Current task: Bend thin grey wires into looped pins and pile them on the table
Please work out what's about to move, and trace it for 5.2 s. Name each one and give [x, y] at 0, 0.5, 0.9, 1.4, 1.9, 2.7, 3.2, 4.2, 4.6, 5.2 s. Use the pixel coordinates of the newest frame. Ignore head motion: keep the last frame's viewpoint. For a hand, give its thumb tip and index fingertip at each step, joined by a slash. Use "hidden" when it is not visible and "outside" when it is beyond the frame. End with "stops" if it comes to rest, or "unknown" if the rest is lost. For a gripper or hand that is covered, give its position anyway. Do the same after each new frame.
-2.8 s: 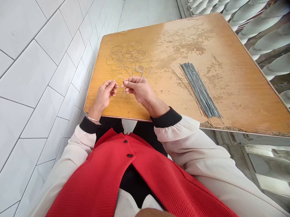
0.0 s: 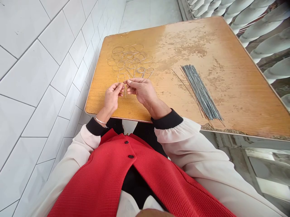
left hand: [122, 84]/[123, 88] [123, 85]/[120, 82] [122, 90]/[122, 76] [121, 90]/[122, 80] [122, 89]/[121, 80] [123, 88]/[121, 78] [122, 87]/[121, 78] [123, 87]/[120, 78] [122, 85]/[120, 78] [121, 85]/[120, 82]
right hand: [125, 81]/[125, 84] [123, 82]/[125, 83] [122, 82]/[124, 85] [121, 87]/[123, 86] stops

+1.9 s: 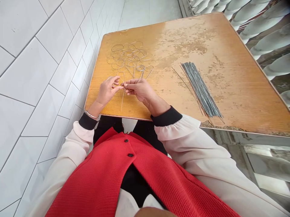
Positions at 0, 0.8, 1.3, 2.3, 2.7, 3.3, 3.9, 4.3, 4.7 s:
left hand: [122, 87]/[121, 79] [122, 86]/[121, 76] [121, 86]/[121, 76] [122, 85]/[119, 76] [121, 83]/[119, 76] [120, 83]/[120, 80] [117, 76]/[119, 81] stops
right hand: [120, 86]/[123, 86] [121, 84]/[124, 85] [120, 83]/[124, 85] [121, 83]/[123, 82] [121, 83]/[125, 83] [120, 84]/[125, 87] [120, 84]/[125, 85] [121, 82]/[123, 84] [125, 83]/[124, 82]

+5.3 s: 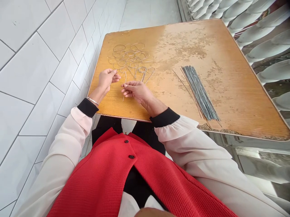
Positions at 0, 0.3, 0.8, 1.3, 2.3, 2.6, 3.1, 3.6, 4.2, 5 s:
thin grey wire with curved hook: [126, 80] [125, 80] [126, 82] [125, 85] [126, 86] [127, 86] [127, 86] [126, 85] [126, 87] [125, 87]
left hand: [116, 69]/[116, 73] [117, 70]/[117, 74] [118, 73]/[118, 77] [123, 83]/[126, 72] [123, 79]/[124, 81] [127, 84]/[128, 82] [123, 79]/[123, 82] [120, 81]/[120, 82] [122, 89]/[124, 74] [123, 87]/[122, 77]

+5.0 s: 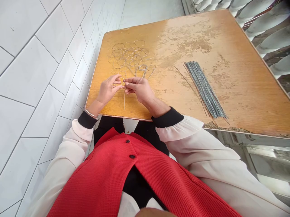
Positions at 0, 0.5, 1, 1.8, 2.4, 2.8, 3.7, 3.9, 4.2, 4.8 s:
thin grey wire with curved hook: [125, 86] [126, 85] [127, 87] [125, 84] [125, 83] [120, 80] [121, 87] stops
left hand: [123, 86]/[122, 76] [117, 79]/[118, 80] [118, 82]/[118, 84] [115, 78]/[116, 79] [116, 83]/[117, 79] [109, 79]/[111, 77] [115, 88]/[118, 82] [116, 86]/[119, 79] [117, 85]/[118, 81] [115, 82]/[116, 80]
right hand: [121, 84]/[123, 84] [123, 84]/[126, 86] [123, 87]/[127, 89] [121, 88]/[122, 88] [123, 89]/[122, 87] [121, 87]/[119, 84] [115, 112]/[114, 99] [115, 113]/[114, 100] [115, 114]/[113, 101] [119, 108]/[115, 98]

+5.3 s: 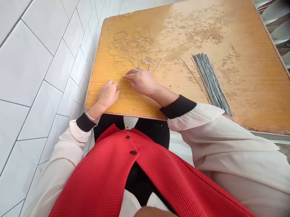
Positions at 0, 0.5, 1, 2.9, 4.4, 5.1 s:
left hand: [118, 90]/[116, 89] [112, 91]/[115, 90] [117, 91]/[118, 89] [111, 82]/[114, 80] [112, 83]/[119, 73] [112, 80]/[116, 71]

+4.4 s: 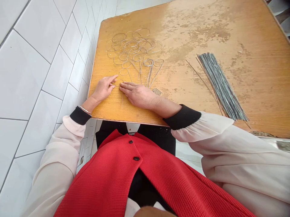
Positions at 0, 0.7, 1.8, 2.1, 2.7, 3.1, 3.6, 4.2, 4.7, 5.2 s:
straight thin grey wire: [206, 86] [206, 86] [206, 86] [206, 86] [207, 86] [200, 84] stops
left hand: [112, 86]/[119, 76] [112, 84]/[116, 74] [104, 78]/[106, 74] [115, 101]/[117, 99] [112, 92]/[115, 91] [115, 84]/[120, 75] [119, 84]/[123, 76] [122, 83]/[125, 77] [125, 83]/[125, 77] [126, 82]/[124, 79]
right hand: [127, 95]/[116, 89] [126, 95]/[117, 88] [150, 80]/[141, 78] [209, 75]/[220, 76] [211, 82]/[210, 85] [199, 86]/[198, 88] [129, 96]/[123, 93] [127, 100]/[120, 96] stops

